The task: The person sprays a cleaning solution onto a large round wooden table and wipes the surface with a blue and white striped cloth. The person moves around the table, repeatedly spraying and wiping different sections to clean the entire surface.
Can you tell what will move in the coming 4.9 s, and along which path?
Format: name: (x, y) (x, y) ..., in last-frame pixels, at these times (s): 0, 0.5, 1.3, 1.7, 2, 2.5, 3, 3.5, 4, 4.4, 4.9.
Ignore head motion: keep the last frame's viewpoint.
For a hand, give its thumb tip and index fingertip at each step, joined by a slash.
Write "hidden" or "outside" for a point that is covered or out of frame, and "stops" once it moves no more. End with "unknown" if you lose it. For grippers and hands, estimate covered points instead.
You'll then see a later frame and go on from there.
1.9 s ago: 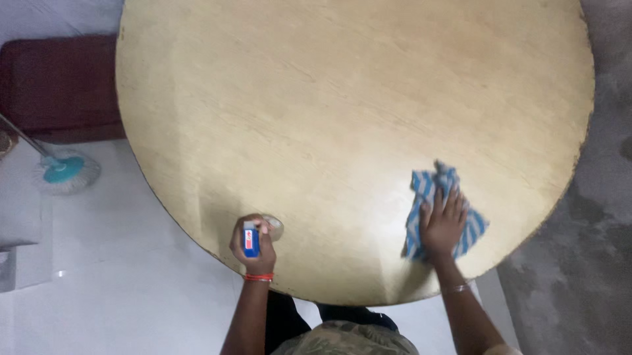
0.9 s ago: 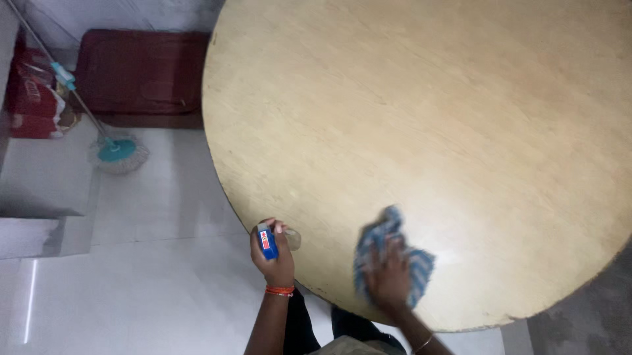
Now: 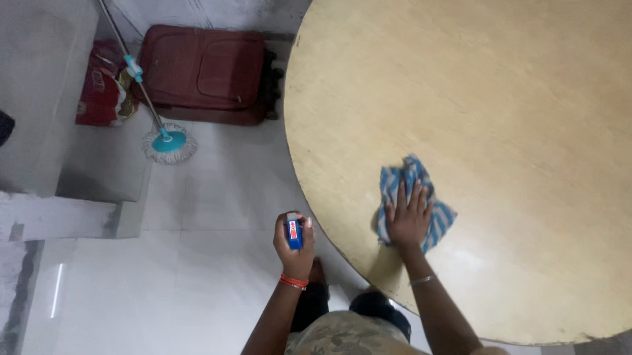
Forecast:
blue and white striped cloth: (412, 205) (342, 191) (321, 188) (358, 243) (353, 244) (346, 237) (395, 154) (358, 217) (373, 129) (313, 157) (354, 180)
spray bottle with blue nozzle: (295, 233) (285, 231) (287, 210) (306, 209) (316, 184) (306, 179) (282, 199) (288, 201) (288, 198) (278, 173) (282, 155)
left hand: (308, 221)/(301, 218) (296, 220)/(290, 215) (300, 200)/(295, 197) (327, 202)/(318, 202) (341, 181)/(326, 185) (329, 174)/(317, 182) (299, 188)/(297, 187) (303, 192)/(301, 192) (307, 189)/(304, 189) (296, 165)/(295, 166) (301, 148)/(299, 151)
right hand: (388, 202)/(403, 182) (317, 197)/(316, 173) (298, 208)/(292, 185) (329, 255)/(327, 233) (324, 251)/(324, 231) (315, 246)/(315, 225) (373, 150)/(382, 129) (330, 218)/(345, 199) (347, 121)/(361, 103) (289, 173)/(290, 154) (323, 186)/(330, 164)

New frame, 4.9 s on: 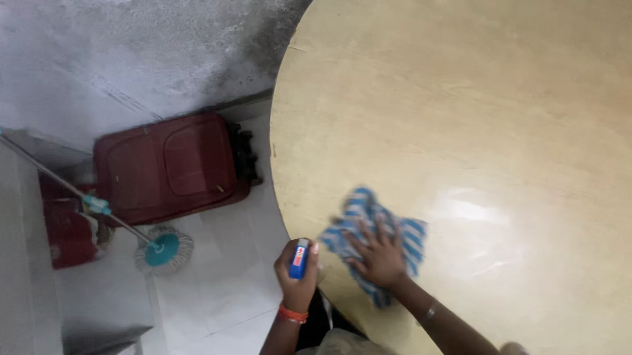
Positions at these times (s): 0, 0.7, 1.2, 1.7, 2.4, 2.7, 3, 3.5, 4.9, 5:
blue and white striped cloth: (375, 243) (331, 121) (408, 173) (368, 227) (345, 138) (342, 200) (376, 220) (386, 119) (417, 175) (422, 154)
spray bottle with blue nozzle: (299, 260) (313, 243) (332, 244) (321, 234) (337, 252) (322, 242) (308, 226) (319, 237) (279, 243) (280, 245)
left hand: (316, 247)/(314, 247) (329, 233)/(325, 227) (348, 233)/(334, 224) (337, 224)/(328, 217) (352, 244)/(342, 241) (339, 230)/(328, 229) (325, 217)/(313, 215) (334, 226)/(324, 222) (291, 233)/(281, 231) (291, 234)/(281, 232)
right hand: (347, 260)/(345, 233) (306, 129)/(305, 103) (381, 171)/(391, 148) (341, 228)/(349, 205) (324, 152)/(318, 129) (321, 223)/(316, 199) (349, 230)/(353, 205) (356, 118)/(368, 95) (389, 172)/(400, 150) (395, 150)/(407, 128)

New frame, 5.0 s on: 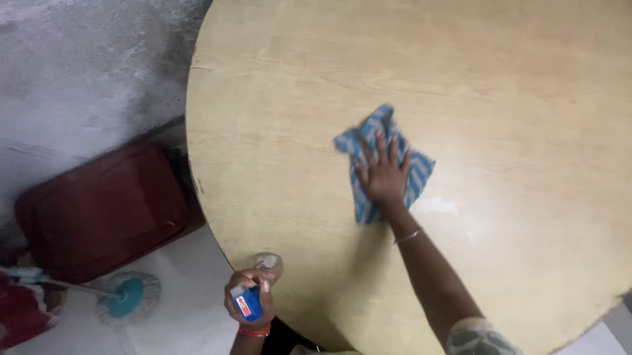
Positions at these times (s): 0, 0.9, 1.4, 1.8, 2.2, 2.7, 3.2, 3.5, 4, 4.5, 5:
blue and white striped cloth: (383, 165) (382, 253) (407, 133) (313, 112) (442, 118) (441, 243) (422, 206) (397, 157) (389, 258) (407, 291) (400, 302)
spray bottle with blue nozzle: (252, 296) (275, 276) (303, 246) (307, 249) (295, 250) (303, 232) (332, 247) (340, 247) (344, 220) (370, 235) (362, 254)
left hand: (262, 281)/(251, 281) (290, 258)/(281, 258) (319, 240)/(310, 236) (327, 244)/(313, 241) (286, 245)/(299, 242) (317, 223)/(312, 213) (341, 233)/(337, 232) (348, 231)/(345, 227) (359, 211)/(347, 208) (391, 234)/(372, 228) (381, 245)/(377, 238)
right hand: (356, 165)/(364, 140) (357, 268)/(356, 239) (381, 127)/(393, 105) (289, 119)/(289, 94) (421, 106)/(442, 88) (419, 231)/(443, 216) (394, 203)/(405, 178) (369, 152)/(385, 132) (365, 276)/(361, 248) (387, 305)/(384, 281) (374, 317)/(372, 290)

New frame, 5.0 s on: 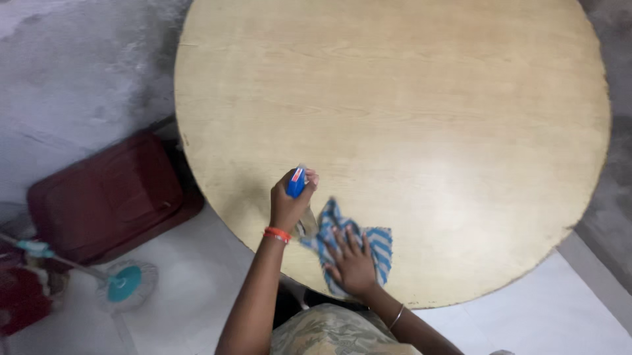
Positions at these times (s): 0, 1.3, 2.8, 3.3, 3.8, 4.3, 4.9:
blue and white striped cloth: (349, 248) (462, 235) (404, 225) (485, 165) (425, 241) (379, 195) (434, 105)
spray bottle with blue nozzle: (298, 188) (352, 254) (352, 245) (354, 241) (351, 241) (352, 244) (355, 249)
left hand: (314, 179)/(311, 175) (363, 241)/(355, 232) (358, 233)/(354, 231) (362, 225)/(359, 226) (358, 228)/(354, 228) (360, 232)/(355, 230) (358, 234)/(356, 233)
right hand: (325, 263)/(323, 238) (441, 236)/(445, 212) (384, 237)/(387, 208) (460, 168)/(467, 145) (414, 261)/(407, 245) (351, 212)/(343, 188) (412, 106)/(415, 84)

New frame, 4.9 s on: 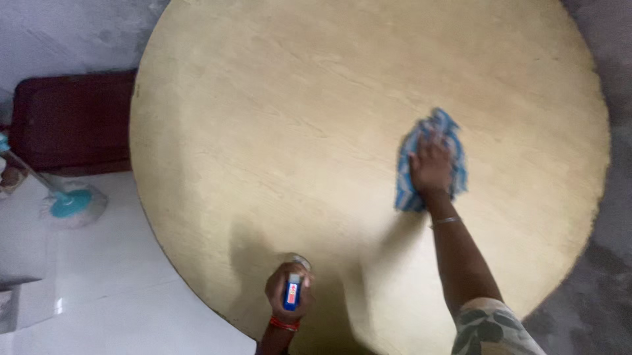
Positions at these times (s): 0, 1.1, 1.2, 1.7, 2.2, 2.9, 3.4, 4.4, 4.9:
blue and white striped cloth: (431, 162) (424, 232) (391, 234) (430, 232) (367, 274) (335, 300) (448, 285) (360, 285) (445, 253)
spray bottle with blue nozzle: (293, 289) (293, 282) (292, 282) (293, 279) (293, 279) (286, 284) (313, 288) (309, 304) (307, 293)
left hand: (303, 274)/(301, 272) (305, 269)/(305, 270) (303, 269)/(302, 269) (305, 265)/(303, 266) (305, 269)/(303, 267) (296, 266)/(292, 259) (327, 275)/(322, 273) (326, 291)/(321, 288) (320, 281)/(316, 279)
right hand: (410, 154)/(422, 133) (398, 221)/(416, 206) (358, 236)/(370, 215) (403, 229)/(414, 206) (344, 297)/(334, 272) (301, 324)/(296, 298) (414, 272)/(435, 252) (323, 302)/(329, 269) (412, 238)/(429, 219)

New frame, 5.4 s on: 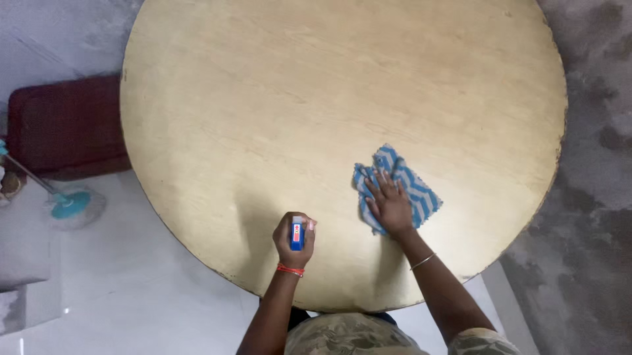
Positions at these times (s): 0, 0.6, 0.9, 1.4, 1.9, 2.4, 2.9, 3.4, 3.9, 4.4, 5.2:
blue and white striped cloth: (394, 191) (439, 201) (386, 236) (458, 202) (337, 204) (461, 227) (374, 213) (395, 260) (299, 217) (452, 205) (285, 195)
spray bottle with blue nozzle: (297, 234) (296, 236) (294, 235) (301, 236) (302, 230) (298, 234) (295, 234) (295, 231) (233, 243) (231, 241) (234, 254)
left hand: (309, 220)/(306, 221) (308, 223)/(304, 223) (307, 222)/(303, 223) (316, 223)/(312, 224) (316, 218)/(310, 218) (311, 224)/(306, 224) (308, 223)/(303, 223) (307, 219)/(302, 218) (242, 227)/(234, 227) (241, 228)/(234, 226) (244, 239)/(241, 234)
right hand: (368, 196)/(368, 177) (410, 203)/(420, 180) (353, 244)/(372, 220) (434, 190)/(464, 172) (322, 217)/(320, 196) (443, 219)/(467, 204) (358, 222)/(361, 195) (369, 272)/(380, 242) (279, 230)/(272, 205) (433, 199)/(454, 179) (266, 218)/(256, 195)

